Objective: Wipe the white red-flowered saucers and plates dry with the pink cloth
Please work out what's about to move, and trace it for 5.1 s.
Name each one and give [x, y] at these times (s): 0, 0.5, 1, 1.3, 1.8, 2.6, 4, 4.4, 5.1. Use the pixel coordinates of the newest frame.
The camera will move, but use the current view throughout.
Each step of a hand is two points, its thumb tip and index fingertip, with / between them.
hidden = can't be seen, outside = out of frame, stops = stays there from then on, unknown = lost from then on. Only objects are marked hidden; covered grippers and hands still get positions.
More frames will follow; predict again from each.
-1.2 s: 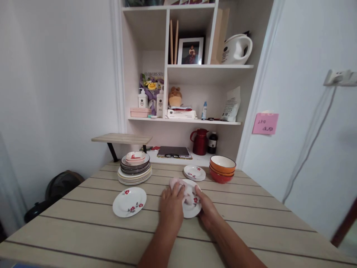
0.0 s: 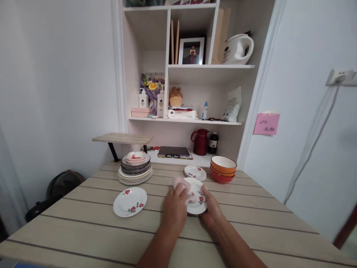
white saucer with red flowers: [194, 196] [191, 197] [189, 197] [192, 196] [187, 199] [193, 192] [195, 195] [188, 198] [194, 195]
pink cloth: [184, 188] [180, 187] [191, 190] [179, 185] [191, 193] [199, 198] [185, 189] [176, 188] [180, 191]
left hand: [182, 201]/[188, 189] [180, 200]/[187, 188] [192, 207]/[199, 195] [182, 200]/[187, 189] [191, 205]/[197, 192] [198, 214]/[205, 201] [185, 203]/[191, 192] [176, 198]/[182, 186] [179, 198]/[182, 189]

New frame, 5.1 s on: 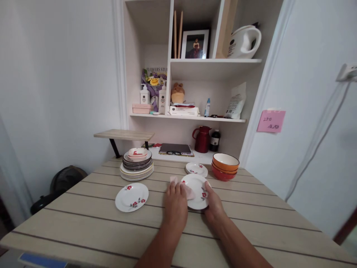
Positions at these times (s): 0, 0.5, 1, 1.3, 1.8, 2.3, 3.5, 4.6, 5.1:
white saucer with red flowers: [196, 191] [188, 196] [195, 189] [197, 189] [188, 195] [192, 190] [189, 193] [200, 185] [196, 188]
pink cloth: [182, 188] [168, 201] [175, 200] [174, 203] [180, 190] [185, 192] [179, 185] [185, 188] [171, 186]
left hand: [181, 195]/[183, 186] [190, 198]/[197, 188] [172, 183]/[171, 173] [181, 206]/[177, 187] [187, 196]/[183, 176] [196, 214]/[209, 202] [192, 199]/[198, 192] [181, 199]/[185, 184] [172, 180]/[173, 177]
right hand: [203, 183]/[198, 183] [195, 183]/[189, 186] [203, 183]/[199, 184] [205, 182]/[202, 183] [195, 183]/[190, 185] [200, 182]/[192, 186] [196, 182]/[188, 184] [209, 181]/[204, 179] [203, 179]/[199, 181]

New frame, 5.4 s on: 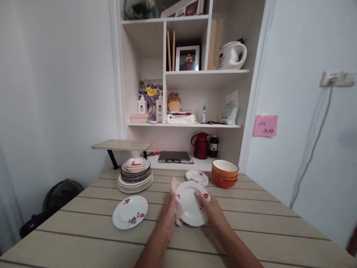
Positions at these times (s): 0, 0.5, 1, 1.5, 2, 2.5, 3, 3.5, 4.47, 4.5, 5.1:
white saucer with red flowers: [192, 203] [192, 204] [189, 198] [193, 199] [192, 195] [191, 197] [192, 194] [189, 203] [190, 205] [190, 205] [187, 201]
pink cloth: [174, 198] [177, 200] [172, 198] [183, 196] [175, 192] [182, 195] [176, 197] [182, 197] [179, 195] [179, 195] [183, 199]
right hand: [197, 191]/[194, 192] [196, 193]/[192, 194] [190, 197]/[190, 187] [195, 198]/[194, 191] [196, 193]/[192, 188] [193, 197]/[194, 187] [197, 191]/[192, 187] [191, 199]/[190, 198] [192, 198]/[192, 193] [193, 197]/[194, 192] [192, 200]/[191, 197]

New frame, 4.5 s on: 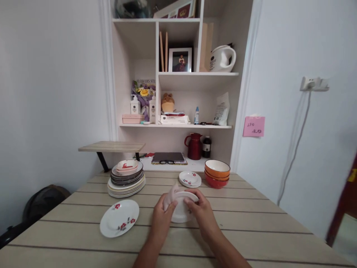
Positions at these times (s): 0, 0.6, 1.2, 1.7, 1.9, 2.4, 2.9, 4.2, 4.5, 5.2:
white saucer with red flowers: [183, 207] [180, 203] [180, 202] [184, 202] [185, 198] [182, 204] [180, 201] [185, 204] [186, 203] [183, 203]
left hand: [177, 201]/[175, 196] [174, 207]/[177, 201] [174, 198]/[172, 194] [177, 199]/[175, 195] [178, 199]/[174, 194] [172, 207]/[176, 201] [173, 198]/[170, 192] [178, 201]/[176, 198] [171, 196]/[172, 188] [175, 198]/[172, 192]

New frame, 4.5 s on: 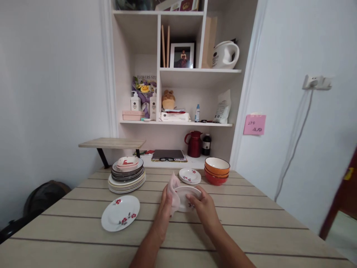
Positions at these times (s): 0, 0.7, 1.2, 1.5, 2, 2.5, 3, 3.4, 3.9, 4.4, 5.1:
pink cloth: [173, 194] [169, 190] [182, 196] [178, 194] [170, 189] [182, 196] [171, 190] [169, 189] [186, 198] [190, 186] [177, 200]
left hand: [172, 192]/[172, 184] [175, 194]/[173, 189] [175, 206]/[181, 197] [179, 199]/[177, 195] [175, 194]/[172, 190] [176, 204]/[179, 196] [177, 194]/[174, 190] [173, 193]/[171, 188] [173, 210]/[182, 197] [180, 195]/[179, 195] [179, 201]/[178, 195]
right hand: [186, 195]/[187, 193] [186, 194]/[183, 190] [185, 199]/[183, 195] [186, 196]/[188, 186] [189, 192]/[187, 187] [185, 199]/[184, 194] [188, 193]/[186, 187] [186, 195]/[185, 187] [187, 200]/[183, 199] [192, 191]/[191, 183] [190, 196]/[188, 197]

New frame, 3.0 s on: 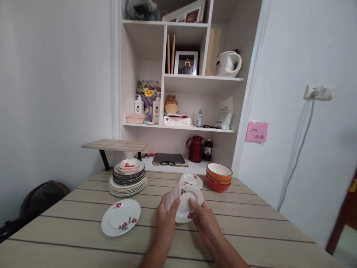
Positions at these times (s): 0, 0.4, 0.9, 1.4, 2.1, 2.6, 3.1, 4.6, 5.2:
white saucer with red flowers: [187, 204] [184, 203] [185, 207] [187, 202] [187, 203] [187, 203] [188, 196] [187, 200] [186, 205]
pink cloth: [173, 195] [171, 194] [188, 204] [192, 191] [179, 206] [172, 202] [171, 204] [176, 215] [178, 212]
left hand: [179, 199]/[176, 195] [175, 198]/[173, 193] [175, 216]/[184, 202] [183, 201]/[181, 201] [182, 206]/[180, 200] [177, 205]/[176, 195] [167, 195]/[164, 189] [175, 198]/[173, 191] [177, 202]/[177, 200]
right hand: [190, 199]/[188, 192] [188, 201]/[187, 193] [189, 206]/[186, 205] [195, 197]/[193, 188] [192, 202]/[190, 203] [193, 200]/[191, 199] [195, 197]/[193, 196] [192, 197]/[190, 191] [189, 203]/[188, 203]

